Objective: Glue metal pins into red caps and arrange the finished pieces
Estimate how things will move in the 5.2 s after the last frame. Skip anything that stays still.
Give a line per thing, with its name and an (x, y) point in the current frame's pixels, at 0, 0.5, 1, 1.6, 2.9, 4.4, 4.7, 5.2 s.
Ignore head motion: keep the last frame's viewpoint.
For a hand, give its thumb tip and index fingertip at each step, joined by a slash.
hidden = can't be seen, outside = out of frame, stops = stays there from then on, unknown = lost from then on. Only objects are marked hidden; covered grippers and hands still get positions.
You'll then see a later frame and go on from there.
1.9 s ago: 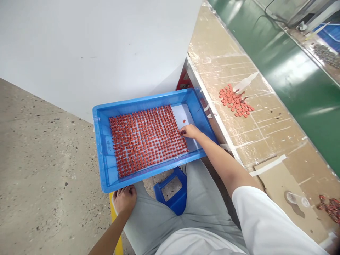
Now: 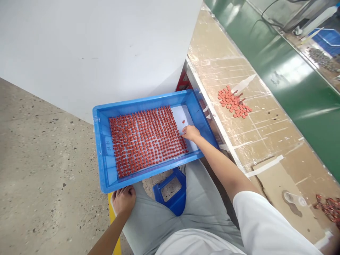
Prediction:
red cap with metal pin: (183, 122) (183, 122) (181, 121) (181, 127) (181, 130) (180, 132) stops
right hand: (183, 136)/(182, 133) (185, 129)/(186, 126) (181, 122)/(181, 121) (183, 130)/(178, 126) (184, 134)/(178, 130) (181, 134)/(182, 132) (181, 133)/(182, 132) (191, 128)/(192, 126)

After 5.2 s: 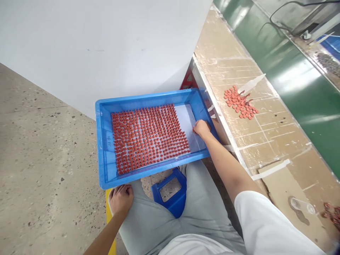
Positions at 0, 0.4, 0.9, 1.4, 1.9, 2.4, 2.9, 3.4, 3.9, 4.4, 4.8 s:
red cap with metal pin: hidden hidden hidden hidden hidden (193, 127) (183, 126) (182, 125) (182, 127) (182, 127) hidden

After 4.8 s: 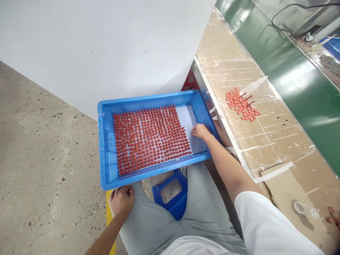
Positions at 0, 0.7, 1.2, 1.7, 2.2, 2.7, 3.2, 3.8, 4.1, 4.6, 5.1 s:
red cap with metal pin: (193, 130) (190, 127) (187, 129) (186, 126) (183, 124) stops
right hand: (194, 135)/(193, 132) (191, 130)/(188, 127) (187, 131)/(187, 129) (187, 126)/(188, 124) (184, 124)/(183, 122) (184, 125)/(183, 122) (183, 125)/(183, 123) (184, 125)/(183, 124) (184, 125)/(183, 124) (198, 125)/(198, 124) (194, 131)/(196, 130)

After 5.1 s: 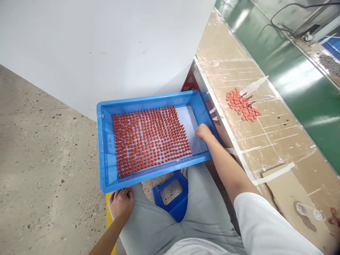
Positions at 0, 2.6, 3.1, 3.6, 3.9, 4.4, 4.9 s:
red cap with metal pin: hidden hidden (192, 137) (192, 137) (191, 134) (188, 126) (188, 128)
right hand: (194, 131)/(196, 131) (193, 132)/(195, 132) (195, 131)/(194, 129) (192, 139)/(193, 138) (190, 136)/(193, 134) (186, 126)/(190, 126) (186, 128)/(190, 128)

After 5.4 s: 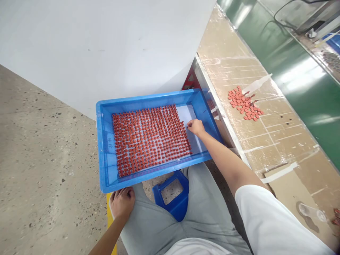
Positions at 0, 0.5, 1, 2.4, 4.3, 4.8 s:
left hand: (130, 191)/(132, 191) (130, 191)/(133, 191) (131, 190)/(132, 191) (131, 189)/(133, 190) (158, 216)/(154, 202) unknown
right hand: (190, 128)/(187, 125) (189, 127)/(189, 126) (185, 121)/(185, 117) (189, 118)/(187, 114) unknown

